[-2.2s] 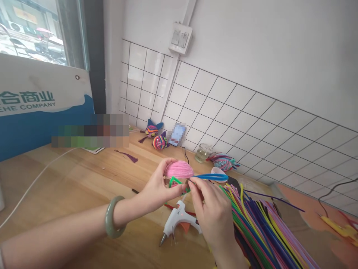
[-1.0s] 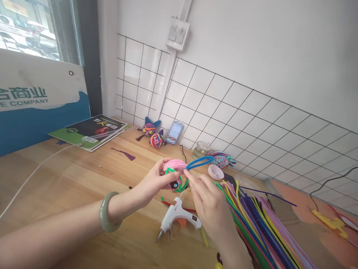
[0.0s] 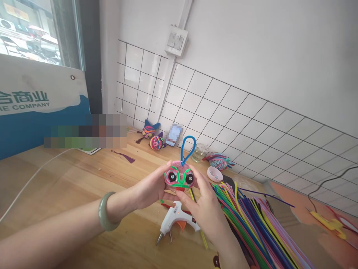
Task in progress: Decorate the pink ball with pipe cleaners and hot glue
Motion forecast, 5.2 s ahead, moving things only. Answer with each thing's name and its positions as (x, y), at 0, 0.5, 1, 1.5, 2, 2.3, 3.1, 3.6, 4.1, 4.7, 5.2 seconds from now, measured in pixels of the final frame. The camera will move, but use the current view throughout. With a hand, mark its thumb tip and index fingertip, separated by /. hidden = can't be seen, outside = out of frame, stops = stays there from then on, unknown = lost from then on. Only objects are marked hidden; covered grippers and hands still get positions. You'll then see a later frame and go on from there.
left hand: (173, 162)/(187, 169) (177, 169)/(186, 166) (177, 170)/(185, 167) (176, 167)/(184, 169) (181, 178)/(183, 160) (179, 181)/(181, 158) (181, 186)/(181, 157) (180, 184)/(180, 157) (172, 160)/(180, 160) (171, 160)/(180, 160) (173, 166)/(179, 159)
right hand: (180, 188)/(188, 166) (179, 188)/(183, 169) (177, 190)/(180, 171) (178, 189)/(180, 171) (182, 186)/(191, 166) (181, 187)/(191, 165) (180, 188)/(190, 165) (181, 188)/(190, 165) stops

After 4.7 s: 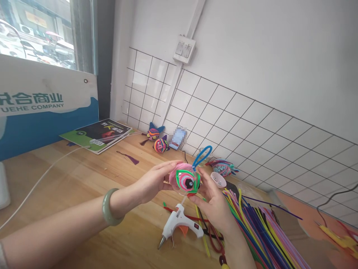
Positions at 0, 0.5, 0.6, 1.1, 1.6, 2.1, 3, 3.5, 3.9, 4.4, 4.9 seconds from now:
pink ball ornament with eyes and blue loop: (185, 179) (185, 177) (186, 176) (179, 180) (180, 179) (177, 178) (175, 173) (183, 177) (184, 177) (183, 177) (178, 176)
left hand: (176, 164)/(185, 164) (178, 169)/(184, 162) (177, 168)/(181, 159) (172, 170)/(184, 167) (175, 168)/(180, 159) (178, 175)/(178, 159) (183, 187)/(175, 152) (189, 194)/(178, 153) (176, 179)/(182, 156) (177, 176)/(183, 157) (186, 190)/(179, 153)
right hand: (190, 192)/(196, 168) (189, 192)/(197, 168) (188, 191)/(198, 167) (183, 195)/(197, 171) (182, 193)/(194, 169) (183, 193)/(191, 171) (180, 196)/(190, 171) (185, 192)/(196, 168) (188, 194)/(204, 169) (190, 193)/(196, 170) (179, 196)/(184, 178)

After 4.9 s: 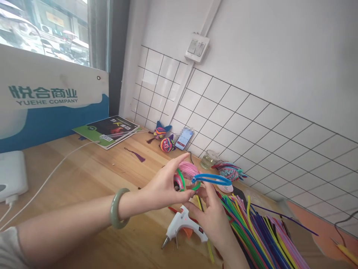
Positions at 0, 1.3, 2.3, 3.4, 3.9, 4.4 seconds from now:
pink ball ornament with eyes and blue loop: (186, 177) (187, 170) (195, 177) (194, 178) (187, 163) (189, 170)
yellow pipe cleaner: (209, 248) (209, 248) (209, 248) (209, 248) (209, 248) (205, 216)
left hand: (194, 193)/(188, 153) (186, 166)/(188, 160) (198, 193)/(199, 167) (194, 183)/(193, 166) (188, 169)/(184, 153) (191, 177)/(187, 160)
right hand: (186, 198)/(192, 180) (224, 187)/(220, 179) (200, 190)/(205, 171) (204, 193)/(207, 172) (210, 191)/(207, 190) (202, 192)/(204, 195)

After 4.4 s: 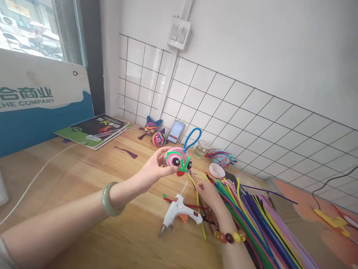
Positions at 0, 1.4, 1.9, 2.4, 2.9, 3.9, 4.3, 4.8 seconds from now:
pink ball ornament with eyes and blue loop: (178, 161) (175, 162) (175, 162) (173, 165) (173, 165) (173, 167) stops
yellow pipe cleaner: (197, 202) (188, 212) (186, 214) (185, 214) (178, 216) (173, 215) (177, 218) (176, 220)
left hand: (180, 166)/(176, 151) (173, 155)/(174, 152) (176, 160)/(172, 153) (177, 162)/(175, 154) (176, 163)/(176, 156) (175, 165)/(175, 159) stops
right hand: (196, 181)/(197, 183) (191, 185)/(185, 176) (189, 187)/(179, 175) (186, 186)/(179, 175) (183, 187)/(177, 175) (181, 188)/(176, 175) (182, 187)/(178, 175) (186, 187)/(179, 173)

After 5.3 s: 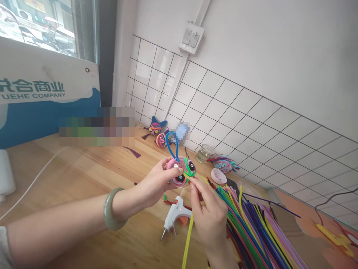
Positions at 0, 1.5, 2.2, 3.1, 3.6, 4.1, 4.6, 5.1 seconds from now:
yellow pipe cleaner: (191, 223) (200, 228) (173, 226) (159, 217) (160, 212) (175, 199) stops
left hand: (184, 169)/(182, 162) (187, 176)/(183, 159) (185, 176)/(175, 155) (187, 176)/(181, 160) (186, 174)/(181, 158) (188, 175)/(185, 162) (186, 172)/(182, 163) (186, 171)/(181, 162)
right hand: (193, 187)/(188, 179) (194, 187)/(191, 188) (190, 182)/(187, 185) (191, 183)/(193, 182) (190, 185)/(194, 180) (189, 186)/(195, 182) (192, 190)/(186, 183) (192, 193)/(185, 181)

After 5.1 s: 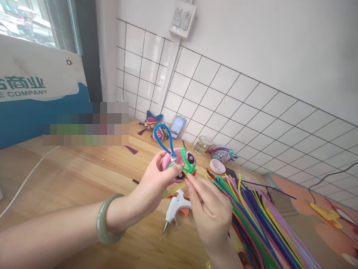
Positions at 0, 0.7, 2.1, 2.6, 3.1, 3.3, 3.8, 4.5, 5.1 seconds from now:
yellow pipe cleaner: (173, 191) (167, 208) (179, 204) (181, 207) (181, 209) (182, 209) (182, 211) stops
left hand: (183, 163)/(178, 154) (186, 168)/(188, 163) (186, 165)/(189, 161) (184, 165)/(190, 162) (183, 165)/(189, 164) (183, 164)/(189, 164) (184, 165)/(190, 165) (185, 165)/(190, 163) (187, 167)/(194, 165)

